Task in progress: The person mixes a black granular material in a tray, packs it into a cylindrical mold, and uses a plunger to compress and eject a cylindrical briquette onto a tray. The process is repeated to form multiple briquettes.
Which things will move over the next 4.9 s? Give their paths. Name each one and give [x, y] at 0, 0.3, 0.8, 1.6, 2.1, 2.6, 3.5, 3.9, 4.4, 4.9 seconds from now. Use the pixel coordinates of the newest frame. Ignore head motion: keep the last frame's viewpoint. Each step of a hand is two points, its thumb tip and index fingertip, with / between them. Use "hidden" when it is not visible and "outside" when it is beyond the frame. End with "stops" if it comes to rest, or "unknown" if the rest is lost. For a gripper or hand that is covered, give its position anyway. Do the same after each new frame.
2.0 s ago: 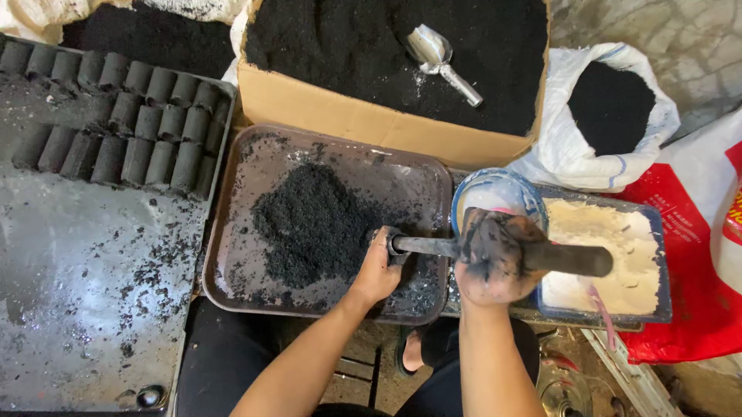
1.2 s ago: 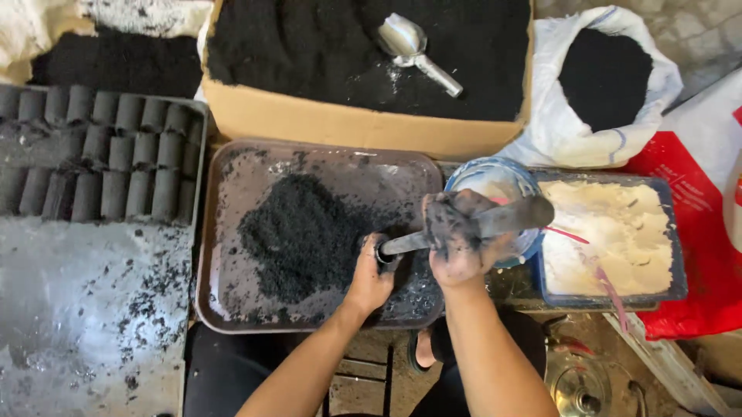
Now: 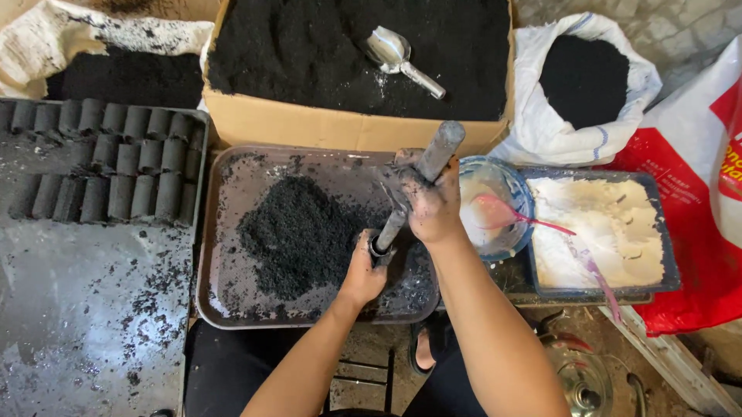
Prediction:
long dark plunger rod: [417, 185] [431, 197] [434, 210] [443, 235] [440, 217] [422, 211] [426, 234] [418, 225] [421, 227] [456, 252]
right hand: [403, 161]/[403, 160] [446, 189]/[431, 178] [421, 203]/[422, 196] [440, 228]/[438, 226] [475, 240]/[455, 213] [411, 209]/[414, 198] [402, 213]/[409, 232] [394, 216]/[407, 216] [391, 227]/[403, 231] [452, 240]/[456, 223]

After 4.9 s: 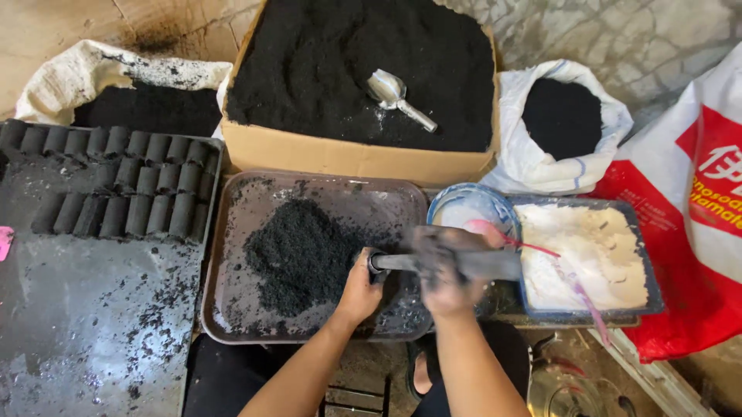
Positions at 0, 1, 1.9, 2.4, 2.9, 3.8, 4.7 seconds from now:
shiny metal tube mold: [376, 265] [310, 269] [218, 309] [206, 316] [145, 339] [140, 329] [141, 331]
long dark plunger rod: [444, 264] [445, 290] [410, 386] [365, 372] [333, 361] [254, 363] [248, 366]
left hand: [386, 273]/[383, 260] [319, 259]/[310, 254] [210, 288]/[221, 294] [213, 294]/[223, 297] [144, 314]/[140, 329] [141, 311]/[138, 312] [141, 311]/[139, 318]
right hand: [441, 254]/[444, 239] [432, 272]/[444, 264] [418, 412]/[411, 390] unknown

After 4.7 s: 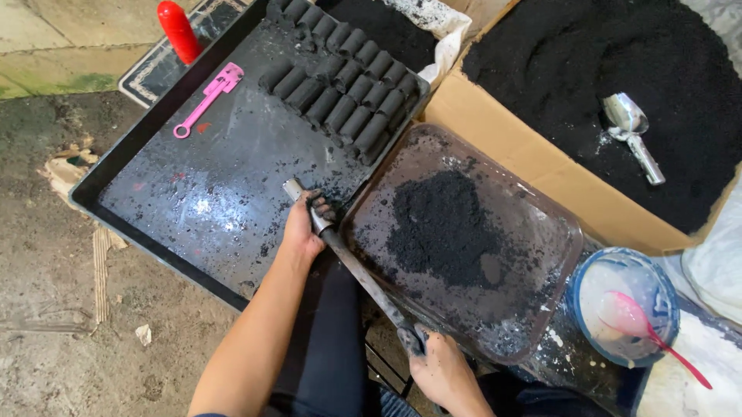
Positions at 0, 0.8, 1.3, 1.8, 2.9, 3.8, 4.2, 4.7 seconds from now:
long dark plunger rod: [373, 290] [370, 284] [365, 282] [362, 282] [359, 278] [356, 280] [355, 279] [351, 272]
left hand: [316, 192]/[312, 197] [315, 191]/[309, 194] [313, 190]/[305, 196] [308, 189]/[303, 194] [308, 190]/[302, 195] [305, 193]/[297, 200] [306, 193]/[301, 200] [313, 197]/[307, 202]
right hand: [412, 357]/[432, 357] [416, 351]/[430, 347] [411, 345]/[410, 347] [401, 344]/[401, 345] [397, 343]/[403, 348] [396, 342]/[406, 345] [391, 337]/[397, 338] [386, 331]/[392, 329]

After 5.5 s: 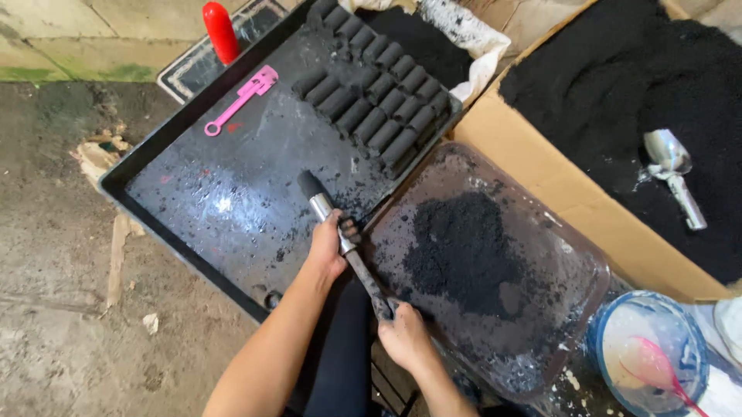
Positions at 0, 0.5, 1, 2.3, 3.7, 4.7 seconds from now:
shiny metal tube mold: [333, 224] [354, 235] [419, 258] [612, 350] hidden [624, 333]
long dark plunger rod: [365, 277] [378, 278] [440, 323] [646, 370] [690, 358] [634, 311]
left hand: [344, 212]/[339, 216] [367, 221]/[365, 224] [429, 234]/[417, 240] [555, 324]/[525, 296] [488, 341]/[508, 271] [467, 299]/[469, 224]
right hand: [388, 324]/[386, 327] [398, 307]/[397, 312] [446, 352]/[449, 359] [567, 393]/[560, 394] [541, 364]/[584, 341] [529, 265]/[545, 265]

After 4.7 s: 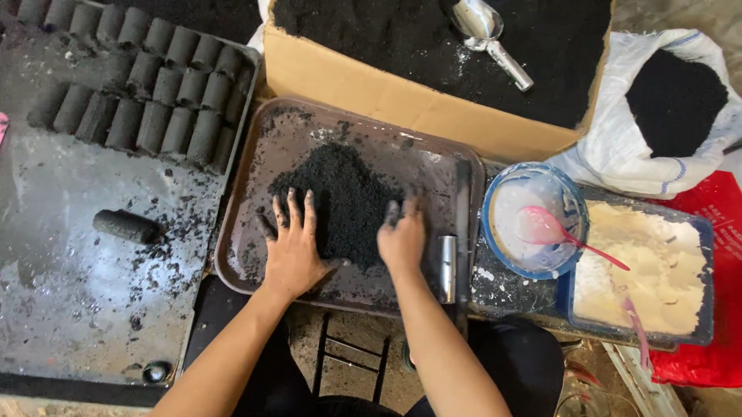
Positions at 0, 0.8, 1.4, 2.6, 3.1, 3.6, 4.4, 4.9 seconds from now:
pile of damp black granular mixture: [340, 204] [334, 197] [335, 193] [330, 216] [333, 215] [339, 187] [337, 197] [330, 197]
left hand: [345, 268]/[309, 193] [340, 255]/[308, 174] [336, 243]/[286, 171] [319, 169]/[313, 138] [322, 242]/[326, 156] [349, 236]/[311, 181] [317, 288]/[312, 200] [312, 254]/[297, 183]
right hand: [390, 202]/[407, 193] [359, 217]/[377, 184] [360, 229]/[383, 199] [327, 177]/[322, 154] [350, 215]/[333, 172] [354, 212]/[374, 196] [357, 266]/[360, 201] [341, 260]/[344, 205]

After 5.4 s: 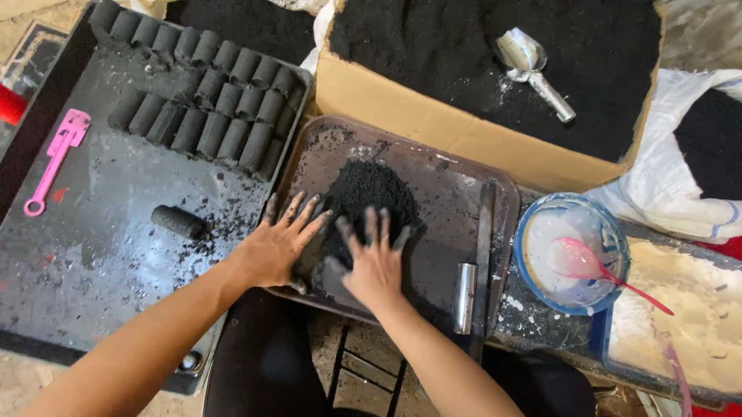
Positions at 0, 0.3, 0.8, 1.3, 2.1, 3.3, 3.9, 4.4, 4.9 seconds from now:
pile of damp black granular mixture: [370, 203] [367, 204] [368, 211] [369, 211] [372, 208] [371, 208] [370, 209] [365, 211] [363, 218]
left hand: [297, 291]/[326, 220] [308, 292]/[321, 214] [313, 292]/[324, 209] [351, 274]/[340, 196] [367, 188]/[360, 157] [351, 163]/[358, 143] [338, 163]/[338, 133] [335, 170]/[338, 135] [343, 170]/[356, 154]
right hand: [328, 262]/[340, 217] [322, 284]/[326, 237] [409, 320]/[399, 249] [382, 266]/[370, 220] [393, 193]/[400, 176] [401, 175]/[399, 170] [410, 185]/[401, 179] [403, 184]/[396, 172] [391, 193]/[385, 186]

